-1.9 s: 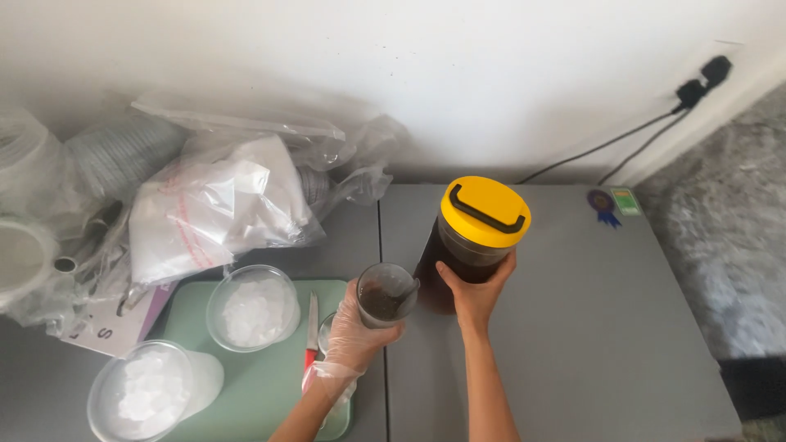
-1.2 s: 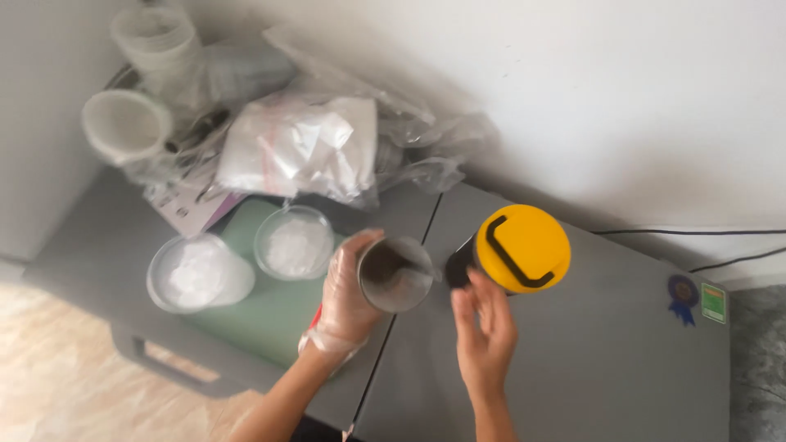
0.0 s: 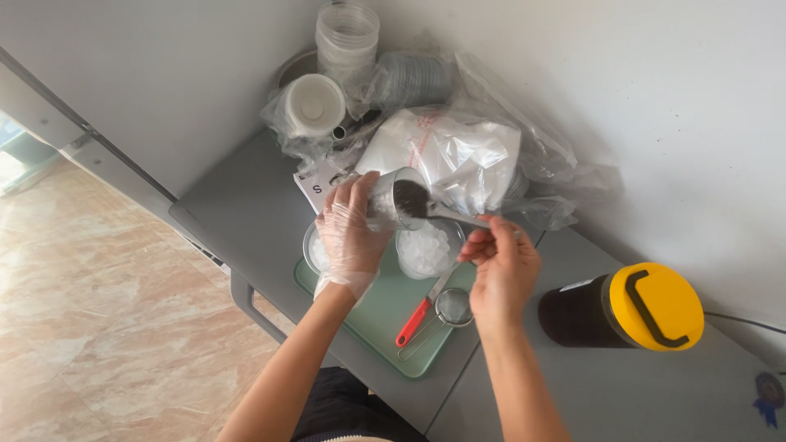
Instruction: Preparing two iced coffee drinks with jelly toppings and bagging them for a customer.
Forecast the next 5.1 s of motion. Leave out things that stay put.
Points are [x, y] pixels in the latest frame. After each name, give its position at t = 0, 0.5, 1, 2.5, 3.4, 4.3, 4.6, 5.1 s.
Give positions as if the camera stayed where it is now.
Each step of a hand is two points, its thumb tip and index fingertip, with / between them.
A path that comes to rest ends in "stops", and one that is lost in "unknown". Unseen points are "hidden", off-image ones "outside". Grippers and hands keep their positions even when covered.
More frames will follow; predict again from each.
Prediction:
drinking glass with dark seed topping: [391, 201] [375, 204] [376, 201] [306, 199] [262, 200] [281, 205] [277, 194] [247, 172]
metal spoon: [450, 214] [450, 248] [479, 230] [353, 212] [340, 240] [359, 191] [268, 194] [258, 166]
left hand: [392, 220]/[372, 175] [370, 220]/[357, 175] [376, 224]/[361, 177] [317, 213]/[282, 178] [276, 221]/[236, 187] [286, 221]/[257, 187] [296, 211]/[262, 180] [277, 186]/[236, 167]
right hand: [497, 221]/[483, 222] [460, 277]/[460, 264] [523, 252]/[515, 248] [399, 203]/[387, 210] [366, 275]/[358, 263] [410, 191]/[402, 193] [281, 192]/[292, 167] [351, 207]/[360, 187]

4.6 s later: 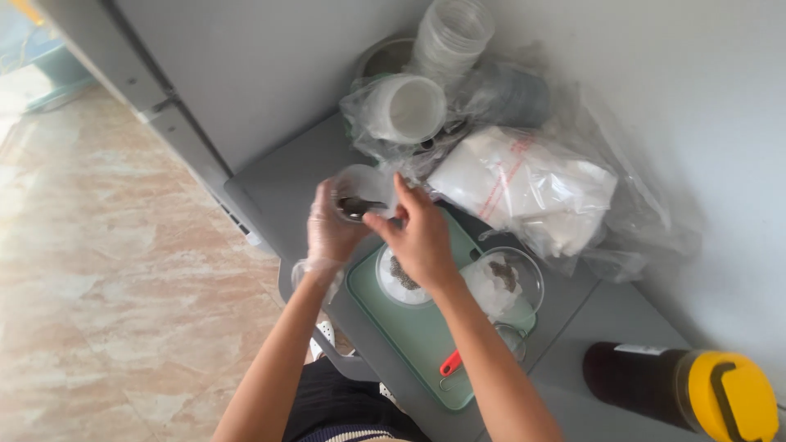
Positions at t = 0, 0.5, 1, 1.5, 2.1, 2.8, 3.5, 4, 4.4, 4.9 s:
tall clear coffee jar: [641, 382] [641, 382] [641, 382] [659, 390] [688, 412] [676, 401] [670, 387] [662, 386] [670, 388] [641, 366]
yellow jar lid with black handle: [732, 398] [732, 398] [732, 398] [702, 391] [712, 407] [694, 395] outside outside stops
drinking glass with dark seed topping: [359, 196] [317, 162] [310, 163] stops
metal spoon: [368, 206] [332, 150] hidden hidden hidden hidden hidden hidden hidden hidden
left hand: [375, 218]/[347, 179] [347, 180]/[308, 151] [538, 256]/[544, 212] outside/[673, 361] outside/[723, 393] outside/[705, 374] [667, 437]/[670, 350] [645, 431]/[646, 341] [641, 429]/[648, 346] [654, 436]/[608, 331]
right hand: [383, 208]/[397, 182] [444, 232]/[455, 210] [697, 344]/[718, 333] [682, 364]/[751, 374] [696, 387]/[738, 361] [680, 429]/[678, 371] outside [642, 431]/[735, 419] [642, 413]/[707, 391] [618, 409]/[694, 357]

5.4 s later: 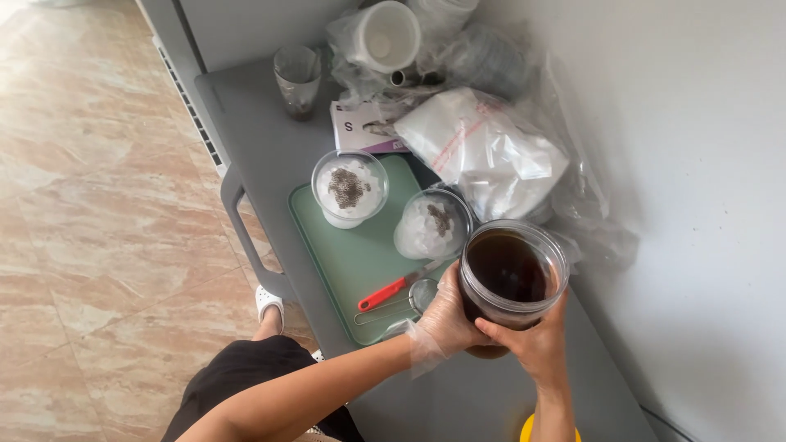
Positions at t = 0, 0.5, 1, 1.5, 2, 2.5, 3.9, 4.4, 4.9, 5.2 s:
tall clear coffee jar: [507, 286] [489, 285] [485, 285] [484, 284] [484, 284] [483, 284] [481, 285] stops
left hand: [510, 344]/[473, 253] [499, 334]/[469, 265] [496, 330]/[464, 272] [494, 331]/[456, 269] [493, 329]/[457, 267] [492, 326]/[455, 270] [492, 321]/[457, 272] [491, 320]/[455, 274] [490, 325]/[453, 276] [486, 334]/[449, 270]
right hand: [478, 321]/[537, 261] [462, 312]/[515, 249] [459, 309]/[509, 242] [458, 307]/[506, 239] [457, 304]/[503, 237] [456, 303]/[503, 235] [454, 302]/[492, 232] [452, 300]/[491, 231] [453, 305]/[496, 239] [454, 313]/[506, 249]

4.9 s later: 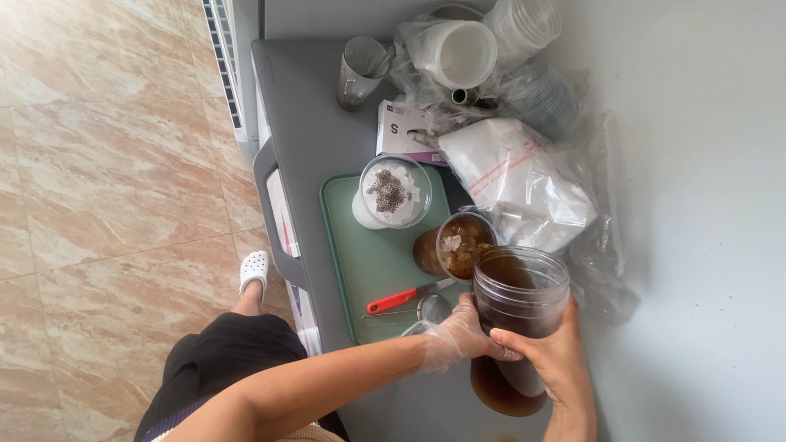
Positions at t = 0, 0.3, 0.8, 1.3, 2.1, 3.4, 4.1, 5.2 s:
tall clear coffee jar: [518, 323] [515, 322] [475, 318] [413, 282] [413, 276] [416, 278] stops
left hand: [517, 358]/[480, 298] [514, 366]/[481, 293] [462, 368]/[450, 287] [406, 320]/[398, 269] [408, 311]/[402, 269] [410, 307]/[404, 270] [410, 308]/[404, 273] [412, 316]/[402, 274]
right hand: [495, 334]/[545, 278] [495, 342]/[555, 290] [443, 329]/[523, 287] [376, 275]/[453, 237] [376, 261]/[456, 229] [381, 262]/[461, 233] [382, 264]/[463, 234] [385, 271]/[466, 239]

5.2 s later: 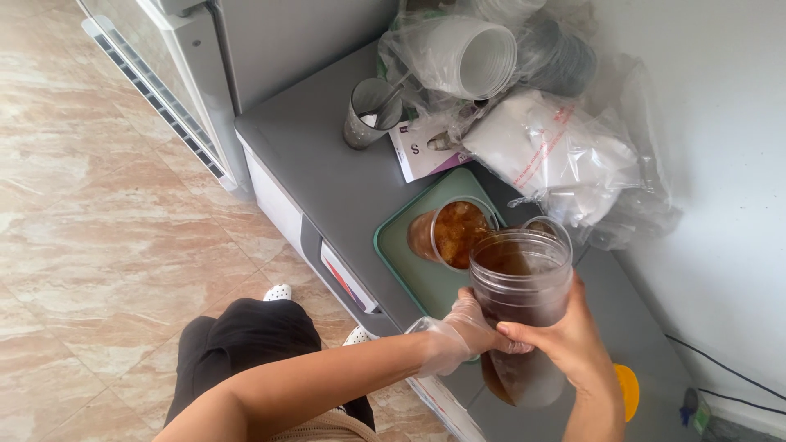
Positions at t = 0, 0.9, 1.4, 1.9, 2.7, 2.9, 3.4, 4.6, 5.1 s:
tall clear coffee jar: [522, 312] [679, 357] [678, 353] [702, 364] [692, 368] [684, 367] [689, 373] [711, 369] [722, 373]
yellow jar lid with black handle: [625, 393] [625, 393] [625, 393] [752, 369] [695, 360] [695, 361] [695, 367] [707, 364] [709, 365]
left hand: [529, 346]/[481, 293] [603, 383]/[591, 309] [614, 378]/[625, 316] [622, 384]/[617, 314] [663, 389]/[646, 319] [657, 391]/[649, 321] [666, 394]/[661, 327] [679, 393]/[681, 334] [691, 393]/[695, 351]
right hand: [502, 327]/[554, 261] [618, 372]/[674, 341] [609, 377]/[667, 354] [758, 373]/[782, 376] [677, 390]/[681, 320] [670, 384]/[685, 322] [663, 393]/[676, 323] [660, 382]/[683, 339] [650, 358]/[678, 326]

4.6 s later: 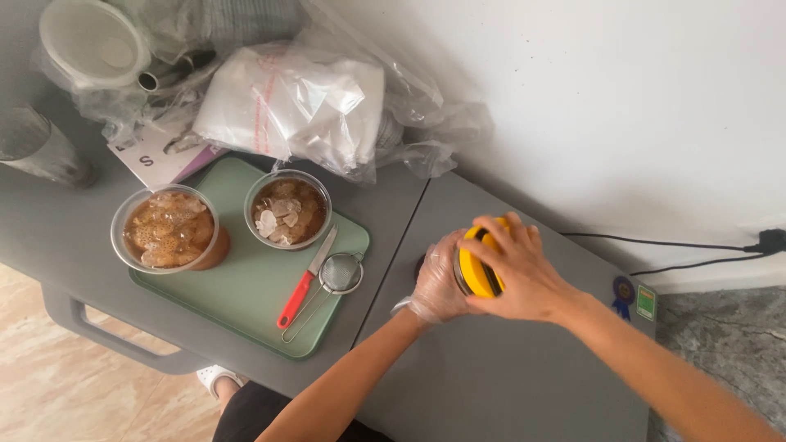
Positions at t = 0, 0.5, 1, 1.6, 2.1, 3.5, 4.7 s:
tall clear coffee jar: [458, 265] [456, 270] [453, 262] [538, 298] [550, 319] stops
yellow jar lid with black handle: [489, 257] [485, 255] [482, 253] [589, 295] [618, 313] stops
left hand: [497, 303]/[472, 232] [493, 299]/[484, 246] [490, 298]/[483, 239] [515, 321]/[509, 271] [428, 239]/[428, 224] [407, 175]/[406, 165] [243, 269]/[251, 258]
right hand: [472, 299]/[466, 238] [447, 276]/[463, 225] [450, 276]/[466, 220] [546, 292]/[583, 244] [447, 149]/[441, 144] [419, 161]/[413, 162] [249, 277]/[217, 188]

